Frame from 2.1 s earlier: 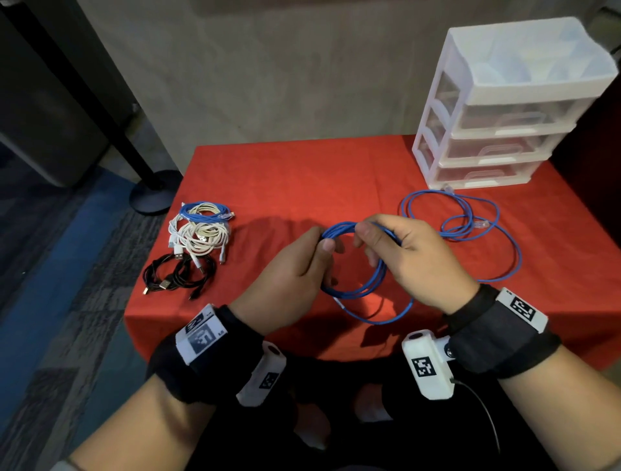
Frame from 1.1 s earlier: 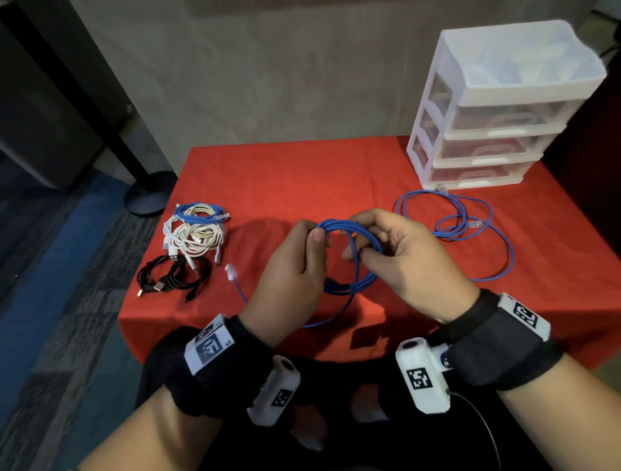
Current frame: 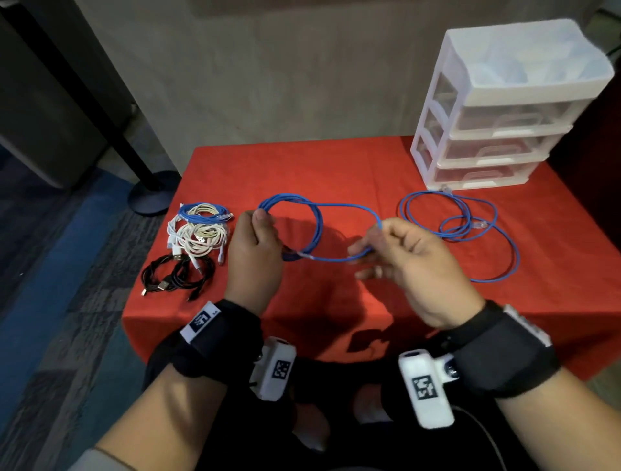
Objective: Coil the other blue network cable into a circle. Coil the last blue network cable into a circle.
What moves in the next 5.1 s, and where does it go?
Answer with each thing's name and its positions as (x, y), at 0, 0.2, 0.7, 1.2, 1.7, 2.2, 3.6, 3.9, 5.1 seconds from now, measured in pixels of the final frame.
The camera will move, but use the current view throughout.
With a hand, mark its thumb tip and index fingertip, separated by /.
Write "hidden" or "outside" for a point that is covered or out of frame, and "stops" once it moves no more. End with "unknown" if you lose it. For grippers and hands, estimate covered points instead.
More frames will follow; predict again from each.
blue network cable: (301, 228) (303, 226) (328, 211) (335, 206) (313, 218) (337, 276) (335, 246) (338, 256) (220, 214)
blue network cable: (460, 225) (460, 225) (460, 225) (460, 225) (460, 225) (460, 225) (460, 225) (460, 225) (441, 219)
left hand: (261, 207)/(274, 226) (259, 199)/(270, 217) (282, 192)/(300, 204) (291, 196)/(311, 203) (273, 196)/(292, 209) (322, 234)/(332, 259) (302, 202)/(320, 226) (311, 229)/(321, 242) (318, 223)/(323, 216)
right hand: (371, 234)/(364, 244) (393, 236)/(383, 247) (421, 194)/(407, 194) (403, 207)/(393, 205) (352, 240)/(354, 219) (377, 177)/(375, 178) (353, 258)/(341, 240) (357, 251)/(349, 248) (405, 245)/(398, 242)

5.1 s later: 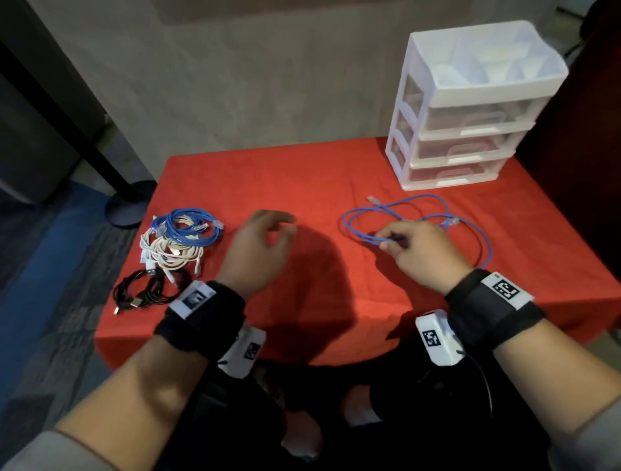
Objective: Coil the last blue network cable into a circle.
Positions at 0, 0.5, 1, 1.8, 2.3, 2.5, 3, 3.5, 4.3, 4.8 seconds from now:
blue network cable: (412, 219) (348, 222) (327, 230) (308, 240) (309, 229) (305, 227) (304, 238) (319, 252) (331, 264) (318, 251)
left hand: (294, 230)/(298, 222) (311, 256)/(309, 269) (252, 214)/(252, 206) (293, 239)/(268, 226) (311, 228)/(329, 223) (315, 240)/(332, 236) (328, 241)/(340, 253) (331, 255)/(339, 248) (317, 249)/(334, 264) (292, 224)/(292, 251)
right hand: (381, 246)/(374, 244) (390, 229)/(383, 218) (393, 268)/(382, 202) (383, 192)/(376, 175) (385, 207)/(376, 198) (382, 224)/(362, 215) (356, 242)/(336, 239) (356, 241)/(343, 251) (350, 251)/(351, 260) (387, 217)/(389, 233)

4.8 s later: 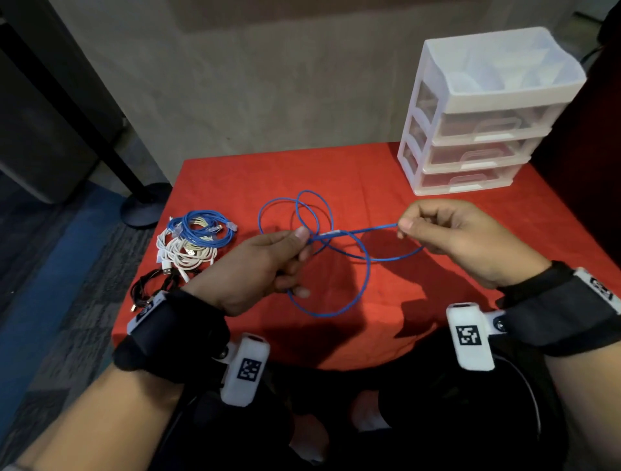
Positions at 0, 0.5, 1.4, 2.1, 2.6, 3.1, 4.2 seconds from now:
blue network cable: (332, 254) (320, 244) (325, 249) (329, 251) (320, 258) (324, 270) (306, 249)
left hand: (306, 227)/(306, 254) (295, 235)/(311, 249) (296, 231)/(311, 247) (282, 232)/(296, 250) (281, 234)/(300, 247) (292, 235)/(315, 247) (265, 232)/(287, 239)
right hand: (400, 222)/(402, 238) (371, 240)/(365, 251) (359, 253)/(364, 264) (368, 251)/(371, 260) (338, 255)/(331, 268) (342, 269)/(337, 274) (333, 256)/(321, 259)

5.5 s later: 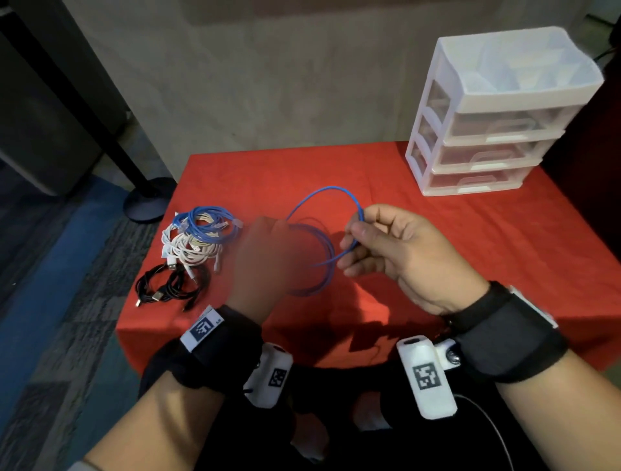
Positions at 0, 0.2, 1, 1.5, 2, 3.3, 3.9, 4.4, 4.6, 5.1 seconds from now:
blue network cable: (312, 248) (311, 250) (295, 240) (297, 243) (314, 231) (339, 296) (343, 300) (343, 284) (347, 282) (358, 299)
left hand: (282, 221)/(287, 237) (279, 224)/(289, 242) (266, 219)/(269, 224) (256, 209)/(266, 225) (273, 218)/(284, 225) (336, 240)/(348, 255) (344, 259)/(339, 261) (301, 241)/(308, 247) (286, 240)/(296, 247) (336, 279)/(351, 278)
right hand: (354, 226)/(351, 232) (348, 221)/(343, 224) (341, 256)/(334, 248) (365, 231)/(358, 231) (328, 260)/(327, 255) (338, 264)/(348, 261) (340, 254)/(339, 245) (350, 254)/(355, 256) (359, 252)/(367, 258) (357, 265)/(369, 272)

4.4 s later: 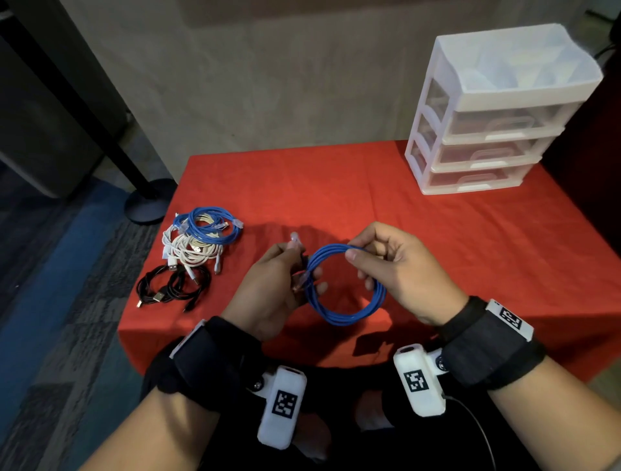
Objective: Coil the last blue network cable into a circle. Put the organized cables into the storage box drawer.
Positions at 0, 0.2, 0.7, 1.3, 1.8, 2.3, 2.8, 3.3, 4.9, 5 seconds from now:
blue network cable: (343, 284) (347, 282) (358, 298) (335, 273) (343, 277) (344, 281) (290, 252) (233, 239) hidden hidden
clear plastic drawer: (476, 179) (476, 179) (476, 179) (476, 179) (476, 179) (476, 179) (476, 179) (476, 179) (517, 192) (519, 197)
left hand: (301, 241)/(308, 247) (286, 240)/(296, 247) (336, 279)/(351, 278) (318, 247)/(312, 252) (310, 255)/(324, 259) (312, 254)/(326, 261) (266, 240)/(271, 246) (215, 223)/(203, 221) (478, 134)/(486, 100) (477, 135)/(485, 101)
right hand: (350, 253)/(355, 255) (359, 251)/(367, 257) (357, 264)/(369, 271) (347, 249)/(341, 241) (355, 254)/(349, 250) (354, 257)/(348, 251) (356, 261)/(352, 247) (357, 270)/(353, 269) (503, 212)/(496, 219) (508, 219)/(500, 230)

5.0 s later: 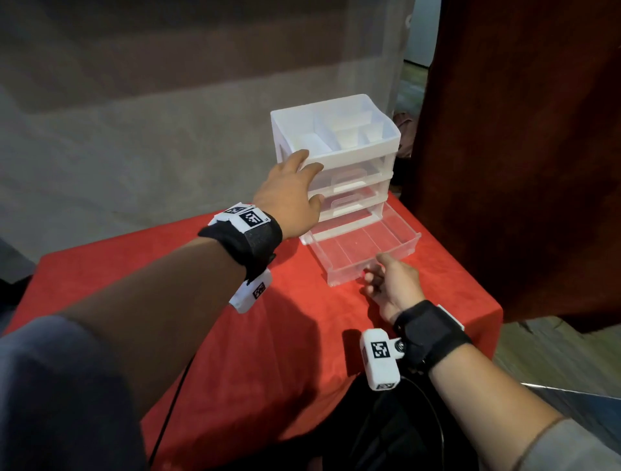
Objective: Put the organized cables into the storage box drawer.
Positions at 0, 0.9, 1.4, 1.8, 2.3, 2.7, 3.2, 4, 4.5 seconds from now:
blue network cable: hidden (106, 350) hidden hidden hidden hidden (334, 233) (334, 233) hidden
clear plastic drawer: (364, 246) (297, 265) stops

